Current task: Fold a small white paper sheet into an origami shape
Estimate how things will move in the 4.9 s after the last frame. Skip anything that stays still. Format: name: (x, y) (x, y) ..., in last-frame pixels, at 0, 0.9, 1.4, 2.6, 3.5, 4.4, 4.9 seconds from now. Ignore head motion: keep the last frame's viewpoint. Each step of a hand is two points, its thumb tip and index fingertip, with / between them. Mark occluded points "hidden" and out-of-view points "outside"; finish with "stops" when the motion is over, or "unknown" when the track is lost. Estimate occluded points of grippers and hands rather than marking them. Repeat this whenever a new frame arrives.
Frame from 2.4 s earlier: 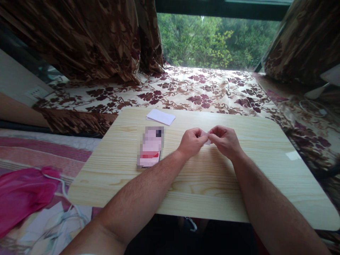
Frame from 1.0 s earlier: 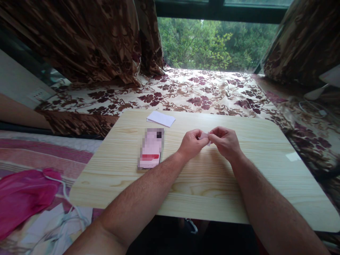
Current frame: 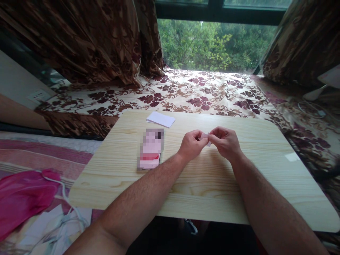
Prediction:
small folded white paper: (207, 139) (204, 138) (206, 139) (202, 132) (205, 133) (201, 132) (201, 132)
left hand: (209, 139)/(205, 142) (207, 140)/(205, 142) (207, 139)/(204, 141) (203, 130)/(199, 135) (210, 136)/(208, 137) (206, 134)/(202, 139) (206, 135)/(202, 139)

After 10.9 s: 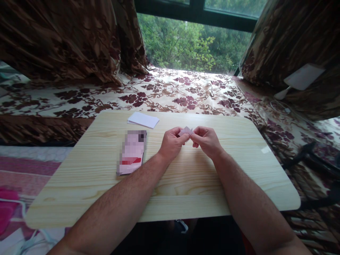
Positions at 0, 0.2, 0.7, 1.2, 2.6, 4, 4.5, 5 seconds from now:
small folded white paper: (185, 132) (186, 132) (191, 126) (188, 129) (189, 134) (191, 136) (191, 136) (187, 132)
left hand: (190, 135)/(188, 138) (191, 134)/(188, 138) (188, 135)/(188, 133) (191, 133)/(186, 134) (191, 134)/(187, 135) (189, 134)/(190, 130) (190, 137)/(189, 127) (188, 132)/(182, 123)
right hand: (188, 135)/(194, 139) (189, 135)/(194, 138) (192, 132)/(196, 135) (190, 133)/(194, 136) (195, 129)/(193, 130) (194, 132)/(196, 134) stops

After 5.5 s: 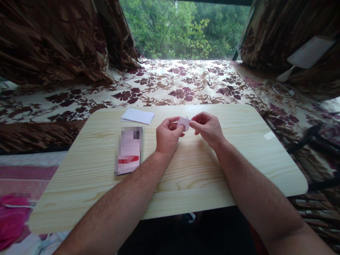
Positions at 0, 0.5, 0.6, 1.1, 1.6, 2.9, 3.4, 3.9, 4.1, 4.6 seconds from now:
small folded white paper: (184, 124) (188, 128) (188, 129) (188, 131) stops
left hand: (186, 125)/(181, 118) (190, 127)/(186, 119) (189, 128)/(187, 120) (187, 129)/(186, 125) (188, 126)/(186, 126) stops

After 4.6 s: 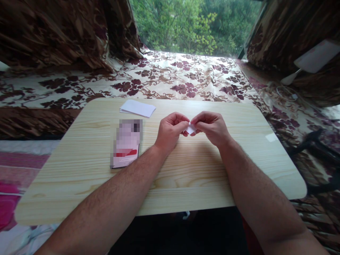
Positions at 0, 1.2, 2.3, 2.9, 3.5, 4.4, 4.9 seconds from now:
left hand: (189, 124)/(188, 123) (191, 123)/(188, 119) (191, 123)/(187, 116) (194, 125)/(187, 115) (191, 125)/(183, 114) stops

